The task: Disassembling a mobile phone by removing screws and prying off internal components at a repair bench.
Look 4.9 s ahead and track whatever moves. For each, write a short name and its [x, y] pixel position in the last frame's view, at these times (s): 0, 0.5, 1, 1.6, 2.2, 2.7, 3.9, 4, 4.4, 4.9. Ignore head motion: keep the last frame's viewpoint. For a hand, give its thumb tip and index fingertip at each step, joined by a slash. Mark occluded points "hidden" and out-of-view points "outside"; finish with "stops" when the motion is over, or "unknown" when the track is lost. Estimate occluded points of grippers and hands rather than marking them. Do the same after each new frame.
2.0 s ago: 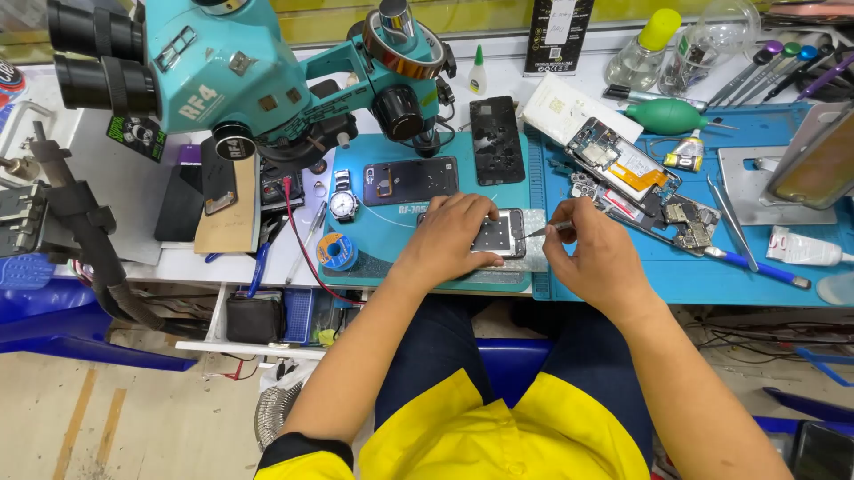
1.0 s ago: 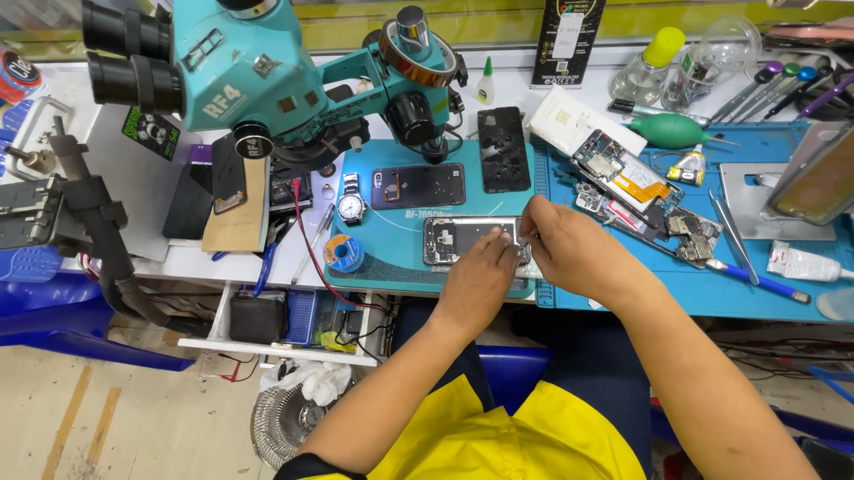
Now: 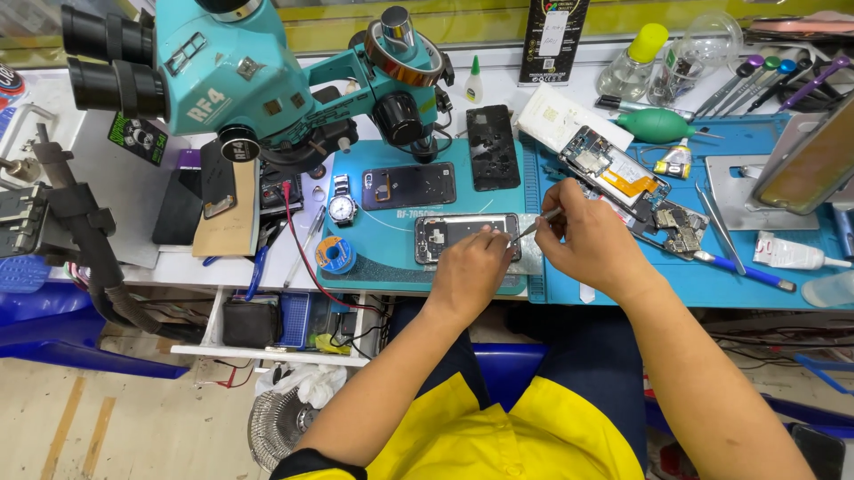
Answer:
silver precision screwdriver with red cap: [540, 223] [563, 218] [567, 218] [546, 232] [545, 225] [526, 235] [537, 233] [538, 234] [558, 223] [531, 241]
left hand: [509, 247]/[508, 240] [510, 238]/[512, 237] [517, 238]/[511, 242] [494, 255]/[488, 253] [565, 350]/[578, 341] [556, 341]/[559, 332] [511, 255]/[503, 249] [500, 247]/[503, 250] [440, 189]/[438, 190] [510, 266]/[507, 248]
right hand: [540, 225]/[547, 212] [565, 222]/[570, 210] [568, 223]/[574, 210] [541, 237]/[549, 228] [542, 229]/[557, 222] [529, 235]/[538, 236] [537, 240]/[543, 225] [535, 242]/[542, 228] [556, 226]/[570, 218] [532, 244]/[541, 233]

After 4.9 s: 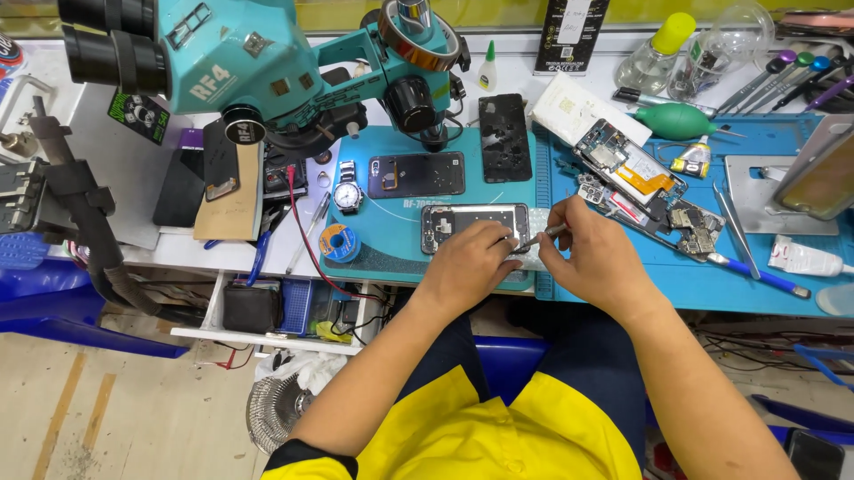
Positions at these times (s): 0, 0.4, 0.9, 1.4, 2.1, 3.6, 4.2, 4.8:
silver precision screwdriver with red cap: [542, 237] [544, 235] [543, 235] [523, 241] [536, 235] [547, 222] [532, 214] [529, 214]
left hand: [517, 261]/[515, 243] [512, 254]/[510, 250] [509, 251]/[509, 250] [512, 253]/[509, 247] [515, 255]/[510, 246] [503, 235]/[507, 235] [508, 241]/[506, 237] [508, 240]/[506, 236]
right hand: [542, 240]/[553, 229] [544, 240]/[554, 228] [537, 237]/[549, 228] [529, 236]/[540, 232] [528, 252]/[540, 228] [546, 219]/[556, 212] [518, 225]/[534, 206] [528, 216]/[540, 207]

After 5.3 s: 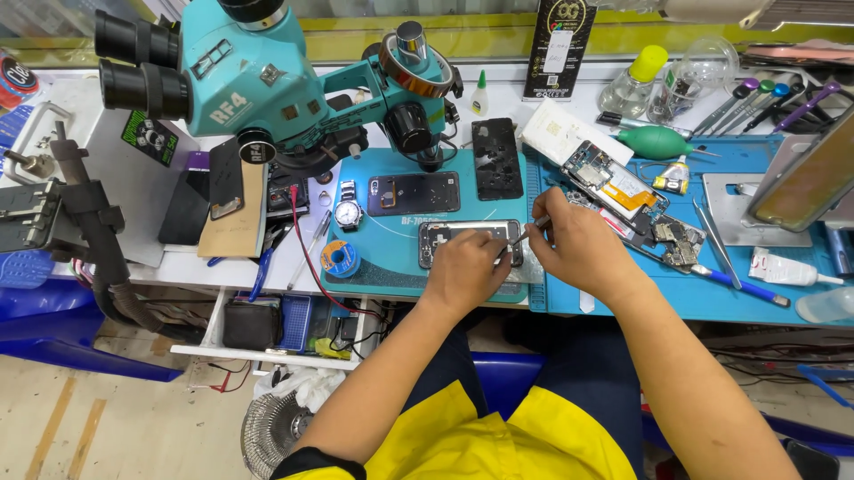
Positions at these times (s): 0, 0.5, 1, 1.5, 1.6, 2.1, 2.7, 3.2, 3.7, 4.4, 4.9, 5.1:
silver precision screwdriver with red cap: [536, 228] [555, 220] [547, 230] [544, 231] [539, 232] [541, 231] [556, 217] [542, 222] [532, 234] [502, 236] [487, 235] [485, 235]
opened smartphone with exposed internal frame: [470, 244] [470, 244] [470, 244] [470, 244] [470, 244] [470, 244] [470, 244] [470, 244] [496, 245] stops
left hand: [507, 255]/[505, 246] [440, 195]/[438, 197] [484, 229]/[484, 224] [504, 256]/[503, 254] [504, 255]/[503, 254] [511, 255]/[508, 250] [446, 200]/[444, 201] [442, 275]/[416, 202] [466, 276]/[451, 208] stops
right hand: [532, 232]/[537, 216] [551, 224]/[560, 215] [542, 234]/[549, 223] [539, 234]/[546, 224] [534, 234]/[541, 223] [539, 232]/[544, 222] [556, 218]/[569, 211] [539, 220]/[552, 215] [518, 239]/[530, 231] [490, 241]/[499, 235] [479, 240]/[485, 234] [474, 240]/[482, 232]

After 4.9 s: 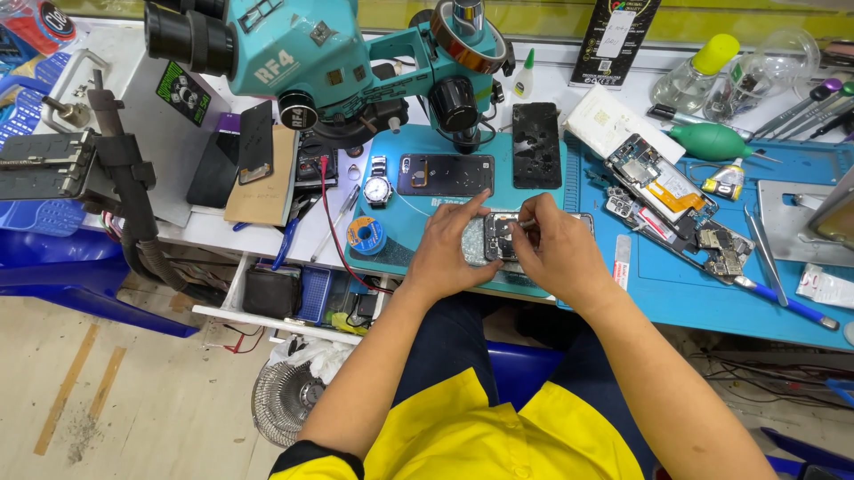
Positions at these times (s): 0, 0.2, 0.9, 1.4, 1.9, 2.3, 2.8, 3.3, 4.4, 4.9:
silver precision screwdriver with red cap: [524, 224] [522, 224] [516, 218] [512, 212] [531, 201] [542, 201] [551, 211] [533, 223] [516, 214] [521, 199]
left hand: [496, 266]/[489, 192] [495, 268]/[488, 192] [494, 266]/[480, 188] [495, 263]/[484, 196] [463, 186]/[463, 188] [479, 239]/[478, 233] [455, 186]/[461, 185] [494, 270]/[475, 228] [491, 259]/[482, 223] [482, 209]/[484, 208]
right hand: [515, 229]/[522, 223] [509, 228]/[519, 220] [500, 238]/[493, 211] [506, 212]/[510, 201] [529, 200]/[543, 196] [533, 202]/[548, 199] [541, 212]/[555, 208] [523, 224]/[531, 218] [510, 219]/[516, 209] [517, 197]/[532, 195]

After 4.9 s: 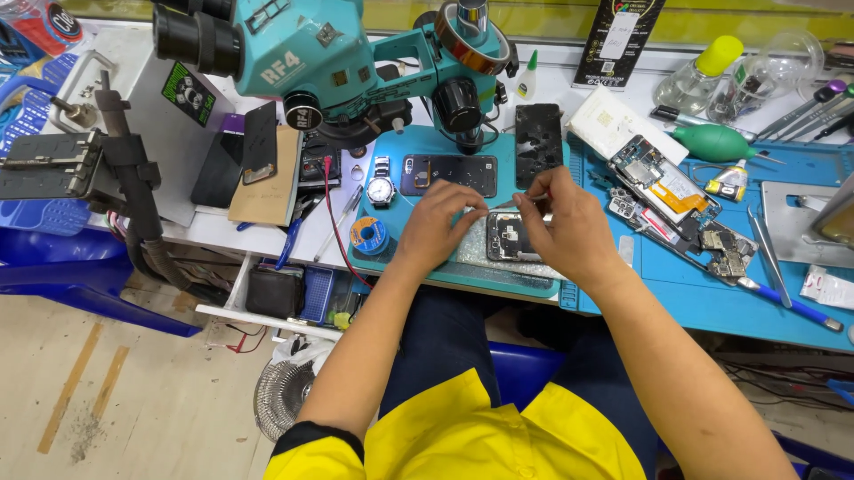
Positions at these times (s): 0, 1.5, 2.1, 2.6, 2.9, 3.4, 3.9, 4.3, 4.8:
silver precision screwdriver with red cap: [523, 201] hidden hidden [502, 222] [507, 225] [517, 230] [522, 223] [549, 207] [515, 201]
left hand: [484, 211]/[486, 210] [489, 266]/[479, 221] [484, 260]/[474, 217] [485, 259]/[474, 216] [484, 258]/[474, 216] [486, 261]/[472, 218] [490, 259]/[473, 220] [487, 265]/[477, 213] [486, 267]/[474, 212]
right hand: [519, 199]/[534, 198] [500, 244]/[497, 229] [494, 240]/[497, 227] [495, 227]/[502, 221] [490, 232]/[497, 223] [503, 232]/[521, 227] [506, 227]/[525, 219] [538, 205]/[558, 200] [508, 202]/[521, 195]

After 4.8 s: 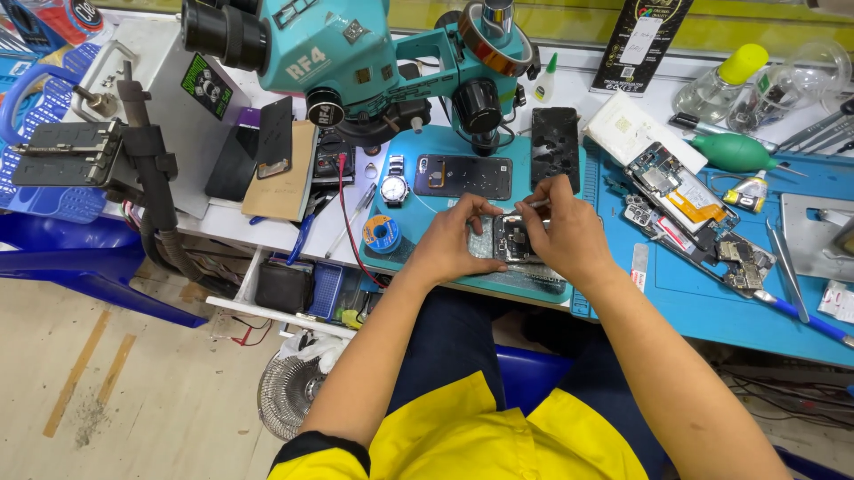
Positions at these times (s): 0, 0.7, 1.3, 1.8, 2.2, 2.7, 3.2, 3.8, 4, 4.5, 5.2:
silver precision screwdriver with red cap: [531, 205] [525, 206] [517, 201] [528, 200] [585, 216] [576, 237] [578, 237] [575, 239] [576, 237] [610, 234] [685, 233]
opened smartphone with exposed internal frame: [544, 240] [544, 240] [544, 240] [544, 240] [552, 240] [558, 240] [559, 239] [556, 237] [556, 237] [551, 238] [526, 232]
left hand: [499, 270]/[489, 215] [500, 269]/[490, 214] [499, 267]/[488, 212] [493, 229]/[493, 199] [498, 221]/[495, 221] [506, 213]/[490, 220] [489, 214]/[489, 212] [473, 171]/[476, 166] [499, 183]/[493, 173] [508, 268]/[493, 215] [486, 258]/[473, 203]
right hand: [525, 206]/[538, 199] [519, 204]/[528, 197] [516, 202]/[521, 190] [529, 202]/[539, 192] [588, 213]/[602, 215] [575, 232]/[586, 240] [579, 233]/[590, 242] [577, 235]/[587, 247] [579, 236]/[591, 246] [606, 229]/[628, 230] [692, 228]/[718, 237]

